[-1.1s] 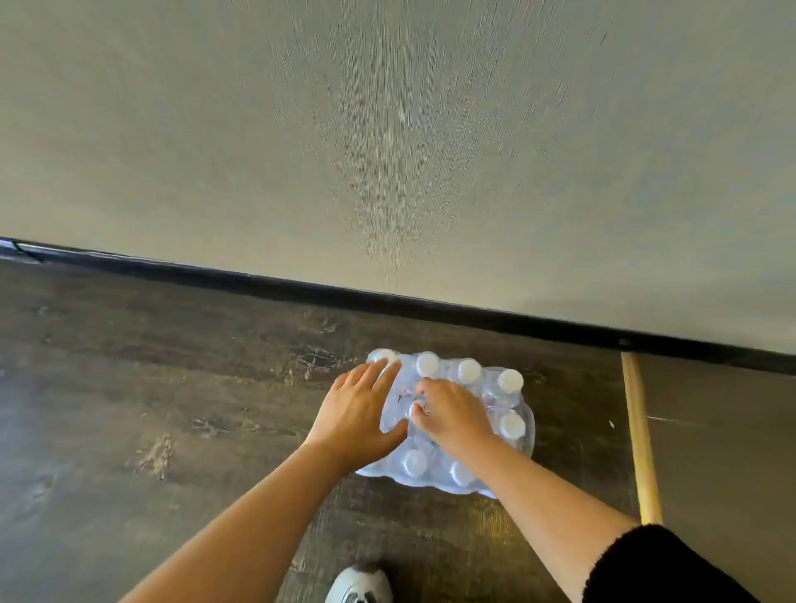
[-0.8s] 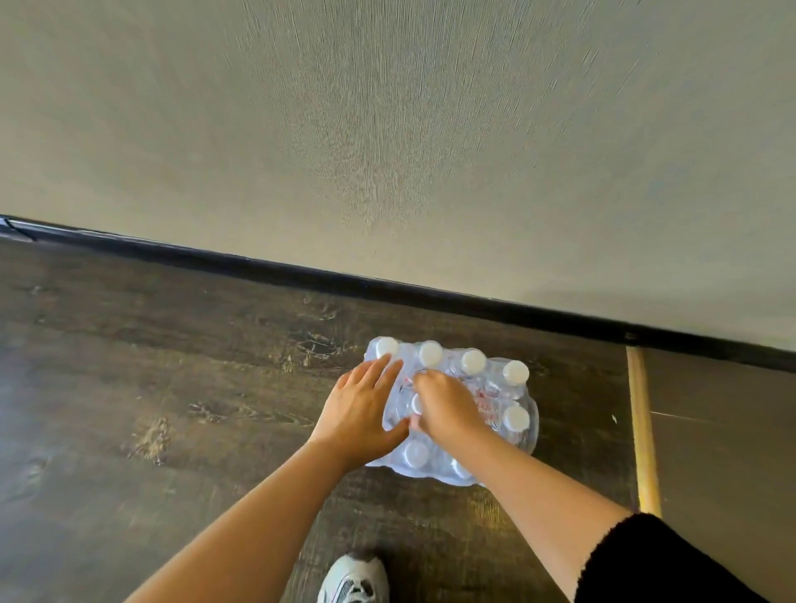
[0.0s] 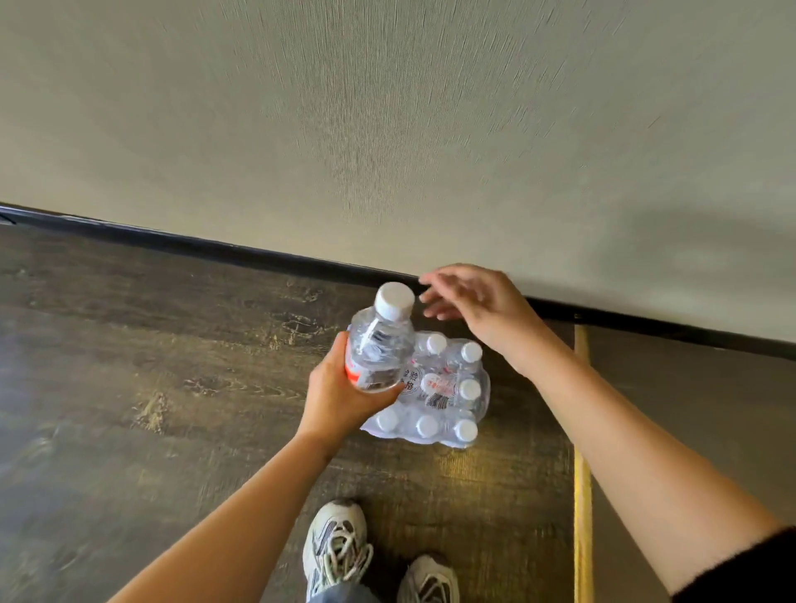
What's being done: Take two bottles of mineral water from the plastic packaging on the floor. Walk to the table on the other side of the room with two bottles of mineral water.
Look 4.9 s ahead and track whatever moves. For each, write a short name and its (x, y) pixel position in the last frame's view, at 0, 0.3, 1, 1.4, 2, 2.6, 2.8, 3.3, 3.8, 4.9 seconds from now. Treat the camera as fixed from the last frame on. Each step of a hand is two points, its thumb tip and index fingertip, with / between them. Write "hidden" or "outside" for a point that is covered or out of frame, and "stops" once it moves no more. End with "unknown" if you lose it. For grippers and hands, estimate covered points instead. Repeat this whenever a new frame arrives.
clear water bottle with white cap: (377, 351) (348, 355) (344, 352) (380, 335) (389, 340) (235, 303) hidden hidden hidden hidden
clear water bottle with white cap: hidden (426, 384) (430, 380) (512, 364) (524, 359) (463, 303) hidden hidden hidden hidden
left hand: (406, 386)/(375, 338) (377, 381)/(349, 340) (374, 384)/(343, 342) (416, 370)/(378, 318) (421, 371)/(389, 326) (330, 354)/(255, 265) unknown
right hand: (420, 287)/(415, 289) (413, 372)/(417, 385) (432, 380)/(442, 360) (527, 374)/(541, 344) (490, 391)/(512, 350) (398, 397)/(434, 294) unknown

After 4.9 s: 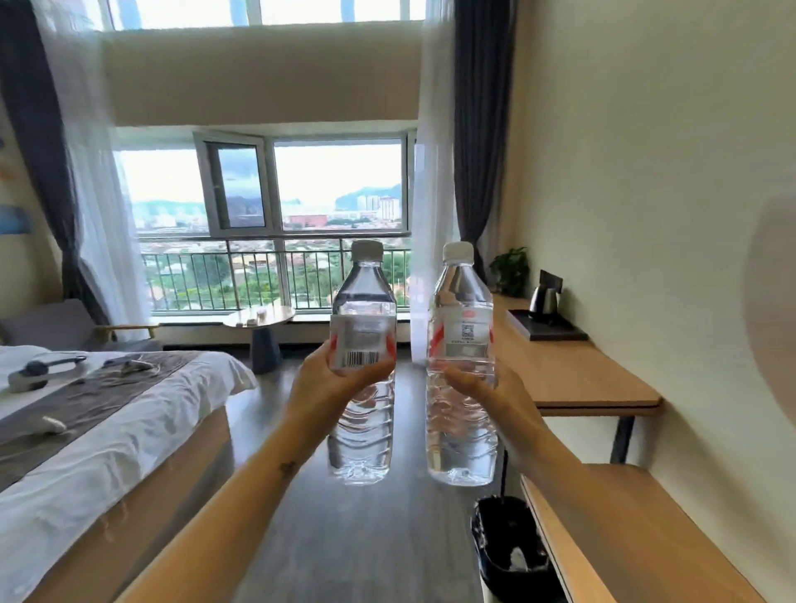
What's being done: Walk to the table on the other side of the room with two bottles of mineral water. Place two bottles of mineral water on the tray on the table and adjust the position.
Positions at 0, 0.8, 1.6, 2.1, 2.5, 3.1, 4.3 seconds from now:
clear water bottle with white cap: (363, 361) (407, 252) (514, 257) (568, 287) (575, 310) (573, 311) (561, 298)
clear water bottle with white cap: (460, 363) (430, 252) (534, 266) (579, 297) (584, 313) (580, 318) (568, 304)
left hand: (395, 372)/(381, 349) (415, 252)/(413, 251) (515, 259)/(521, 259) (563, 292)/(570, 289) (569, 311)/(579, 314) (567, 315)/(577, 310) (569, 292)/(574, 292)
right hand: (446, 379)/(438, 353) (421, 254)/(427, 249) (524, 266)/(537, 267) (565, 297)/(581, 299) (570, 314)/(586, 315) (565, 320)/(582, 318) (579, 298)/(579, 295)

